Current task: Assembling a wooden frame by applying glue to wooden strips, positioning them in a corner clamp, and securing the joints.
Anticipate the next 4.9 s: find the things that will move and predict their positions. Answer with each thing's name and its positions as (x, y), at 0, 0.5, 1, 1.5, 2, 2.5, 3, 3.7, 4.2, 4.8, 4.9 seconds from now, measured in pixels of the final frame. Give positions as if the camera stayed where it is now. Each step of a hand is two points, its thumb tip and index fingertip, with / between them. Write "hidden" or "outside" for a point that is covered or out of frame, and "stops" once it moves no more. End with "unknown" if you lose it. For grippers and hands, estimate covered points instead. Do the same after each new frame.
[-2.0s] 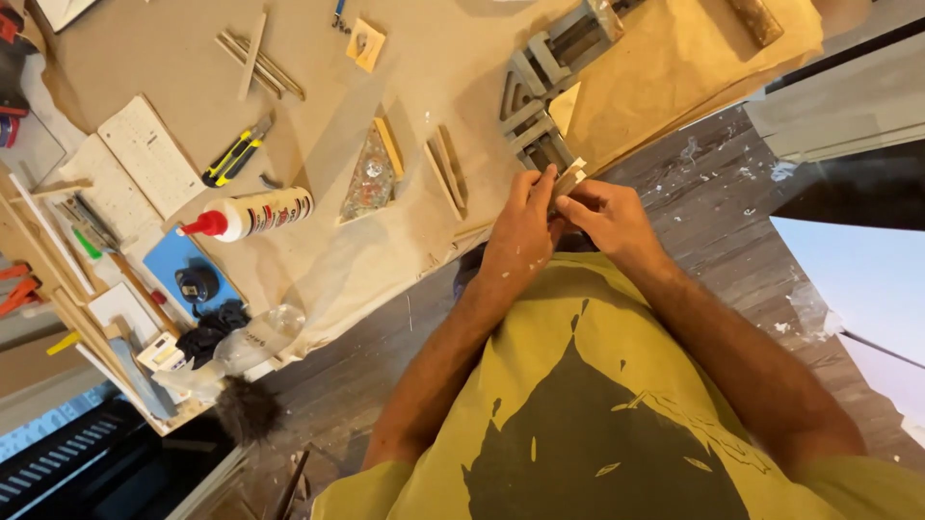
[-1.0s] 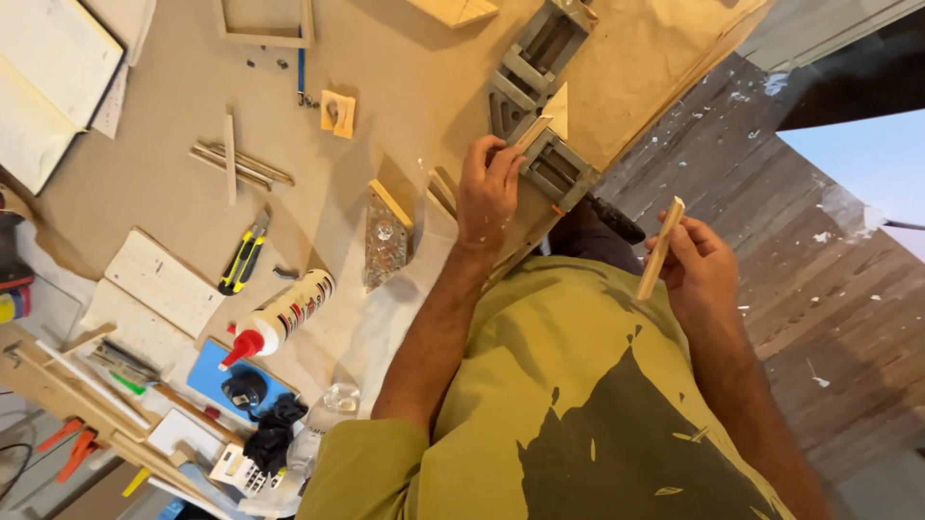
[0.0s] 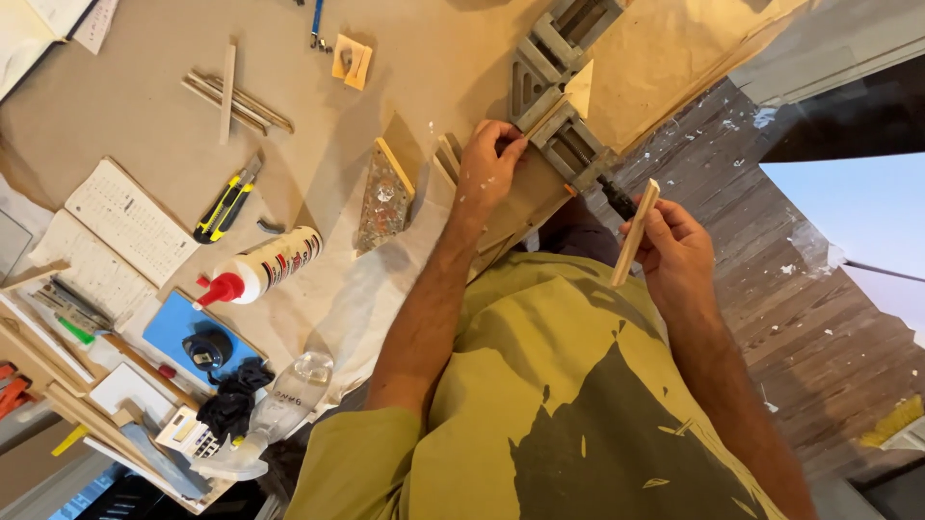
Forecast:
mitered wooden strip: (541, 121) (532, 134) (532, 134) (532, 134) (532, 134) (532, 134) (532, 134) (564, 107) (548, 113) (560, 118) (567, 118)
mitered wooden strip: (634, 233) (617, 227) (471, 117) (452, 79) (435, 44) (420, 12) (420, 12) hidden hidden hidden hidden
mitered wooden strip: (449, 156) (449, 156) (449, 156) (449, 156) (449, 156) (464, 199) (469, 169) (560, 49) (559, 54) (575, 64) (579, 65)
left hand: (524, 139)/(517, 139) (527, 170)/(516, 161) (479, 164)/(465, 148) outside (454, 162)/(449, 170) (454, 170)/(450, 175) (460, 158)/(459, 165) (554, 132)/(539, 107) (531, 160)/(522, 128) (528, 149)/(532, 137) (526, 150)/(536, 139)
right hand: (652, 211)/(639, 199) (635, 206)/(626, 192) (600, 190)/(589, 197) (613, 222)/(600, 259) (603, 211)/(627, 177) (597, 220)/(609, 195) (622, 202)/(632, 174) (537, 21)/(559, 18) (525, 29)/(532, 6) (551, 35)/(558, 16) (554, 37)/(565, 18)

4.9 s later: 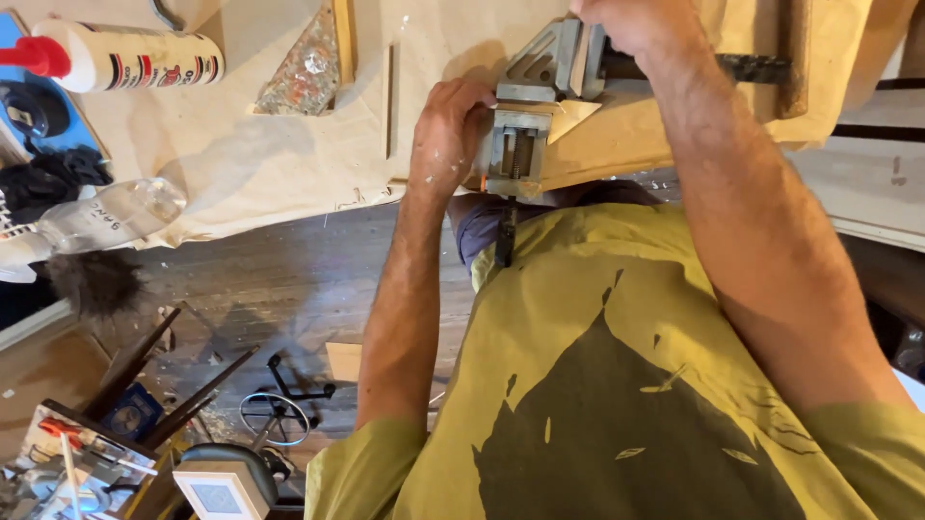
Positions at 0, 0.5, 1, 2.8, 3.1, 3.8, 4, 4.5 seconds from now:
mitered wooden strip: (523, 107) (536, 118) (545, 104) (545, 104) (545, 104) hidden hidden hidden
mitered wooden strip: (580, 58) (589, 55) (592, 57) (555, 72) (546, 58) stops
gray metal corner clamp: (549, 84) (549, 84) (549, 84) (538, 95) stops
left hand: (480, 110)/(494, 105) (486, 110)/(498, 114) (544, 78)/(546, 40) (567, 16)/(549, 6) (499, 52)/(499, 44) (477, 120)/(539, 122) (449, 171)/(544, 124) (446, 156)/(550, 151)
right hand: (574, 9)/outside (587, 10)/(603, 7) (619, 9)/(643, 20) (698, 55)/(712, 43) unknown

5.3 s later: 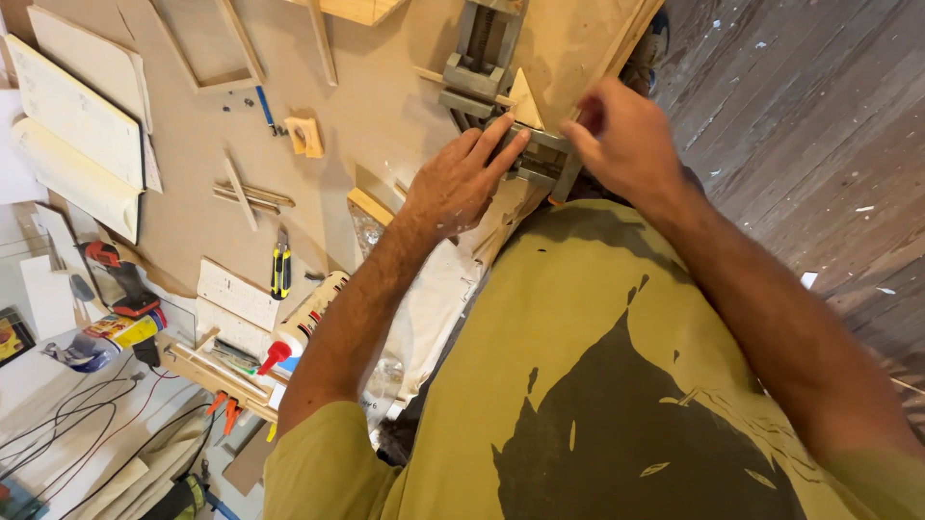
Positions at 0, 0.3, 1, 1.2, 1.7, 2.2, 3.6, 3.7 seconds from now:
gray metal corner clamp: (483, 113) (483, 113) (484, 112) (483, 112) (483, 114) (481, 110) (502, 110) (499, 110)
left hand: (487, 174)/(522, 131) (486, 173)/(520, 131) (497, 165)/(525, 129) (495, 162)/(523, 127) (482, 156)/(520, 127) (481, 166)/(518, 128) (490, 175)/(504, 177) (489, 174)/(504, 176)
right hand: (561, 129)/(578, 117) (519, 89)/(539, 72) (618, 202)/(622, 175) (615, 204)/(620, 172) (620, 189)/(622, 171) (604, 189)/(621, 165) (612, 199)/(647, 197) (610, 191)/(637, 202)

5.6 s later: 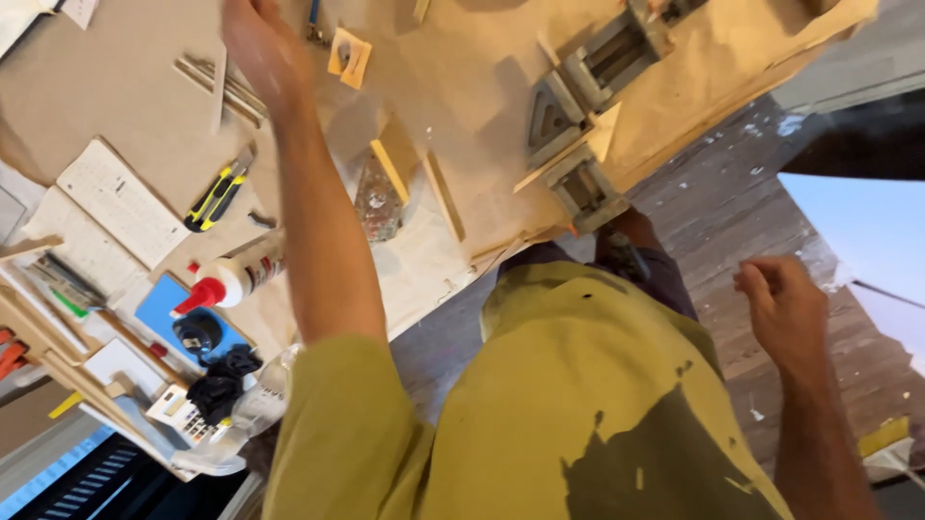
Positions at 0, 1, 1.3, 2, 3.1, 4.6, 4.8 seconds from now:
wooden-handled hammer: hidden outside outside outside outside (690, 146) (702, 148)
left hand: outside (740, 268)/(742, 266) (741, 265)/(742, 267) (594, 147)/(602, 145) (594, 141)/(594, 143) (605, 146)/(589, 146) (602, 162)/(552, 134)
right hand: (745, 269)/(742, 270) (728, 262)/(721, 260) (737, 258)/(728, 254) (750, 183)/(742, 168) outside (719, 192)/(709, 145) (735, 189)/(710, 142)

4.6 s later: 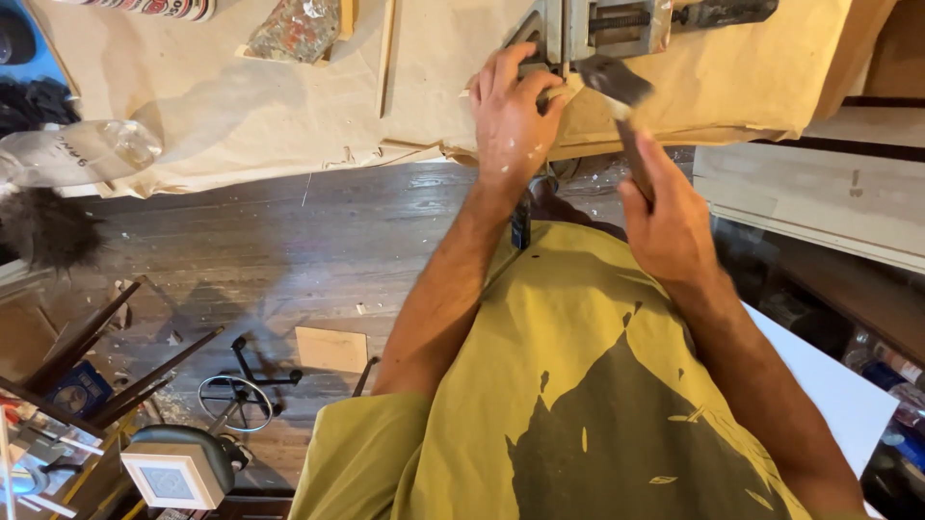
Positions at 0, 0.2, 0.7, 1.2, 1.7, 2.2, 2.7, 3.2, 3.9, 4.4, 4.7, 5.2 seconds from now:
gray metal corner clamp: (551, 48) (551, 48) (551, 48) (551, 48) (551, 48) (551, 48) (551, 48) (551, 48) (549, 80) (567, 102) (564, 88) (567, 66)
wooden-handled hammer: (630, 142) (638, 153) (605, 132) (598, 129) (615, 149) (571, 58) (566, 81) (562, 77) outside outside stops
left hand: (567, 97)/(555, 87) (555, 114)/(530, 49) (550, 115)/(536, 54) (551, 115)/(537, 55) (668, 73)/(628, 110) (656, 74)/(607, 99) (624, 61)/(596, 104) (609, 24)/(592, 78) (515, 193)/(503, 189) (480, 202)/(469, 195) (502, 208)/(497, 203) (425, 176)/(448, 220)
right hand: (629, 187)/(647, 139) (641, 193)/(648, 140) (615, 171)/(613, 120) (614, 170)/(603, 118) (616, 165)/(612, 147) (615, 167)/(624, 184) (594, 188)/(609, 188) (607, 184)/(608, 201) outside (680, 175)/(702, 197) (672, 156)/(704, 148) (678, 160)/(716, 144)

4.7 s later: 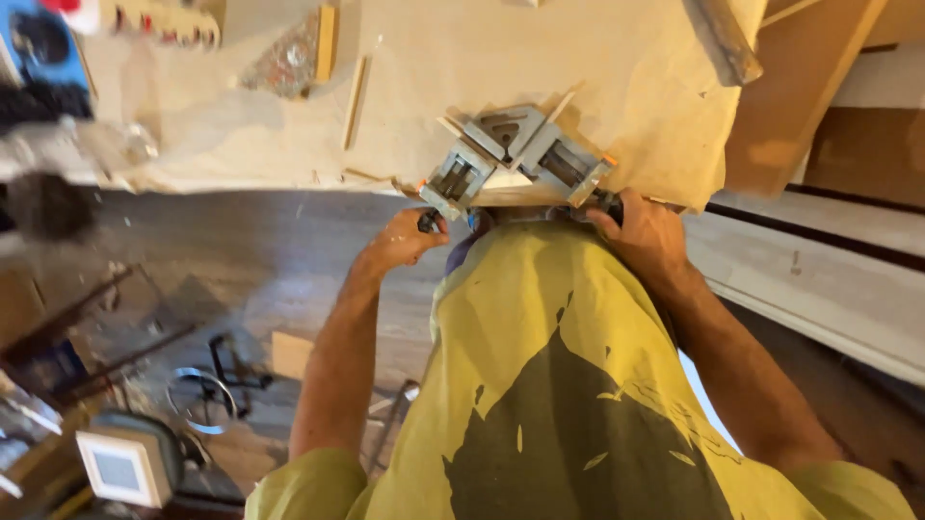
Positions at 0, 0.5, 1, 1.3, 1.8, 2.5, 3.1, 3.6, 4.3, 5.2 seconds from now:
mitered wooden strip: (471, 143) (471, 143) (471, 143) (471, 143) (466, 132) (463, 151) (461, 173) (451, 181) (457, 192) (465, 206)
mitered wooden strip: (543, 129) (543, 129) (543, 129) (543, 129) (527, 132) (525, 156) (486, 175) (472, 184) (486, 198) (511, 229)
gray metal corner clamp: (509, 143) (504, 126) (484, 137) (493, 135) (484, 138) stops
left hand: (446, 239)/(443, 234) (377, 201)/(391, 242) (471, 187)/(427, 139) (483, 174)/(445, 126) (438, 99)/(442, 99) (437, 187)/(439, 181) (447, 194)/(457, 167) (442, 202)/(448, 171) (450, 215)/(459, 186) (456, 221)/(464, 194)
right hand: (593, 213)/(624, 210) (600, 217)/(632, 208) (513, 173)/(562, 121) (519, 167)/(552, 127) (546, 94)/(551, 88) (549, 124)/(540, 151) (501, 186)/(490, 161) (484, 199)/(470, 165) (502, 211)/(485, 181) (509, 162)/(496, 165)

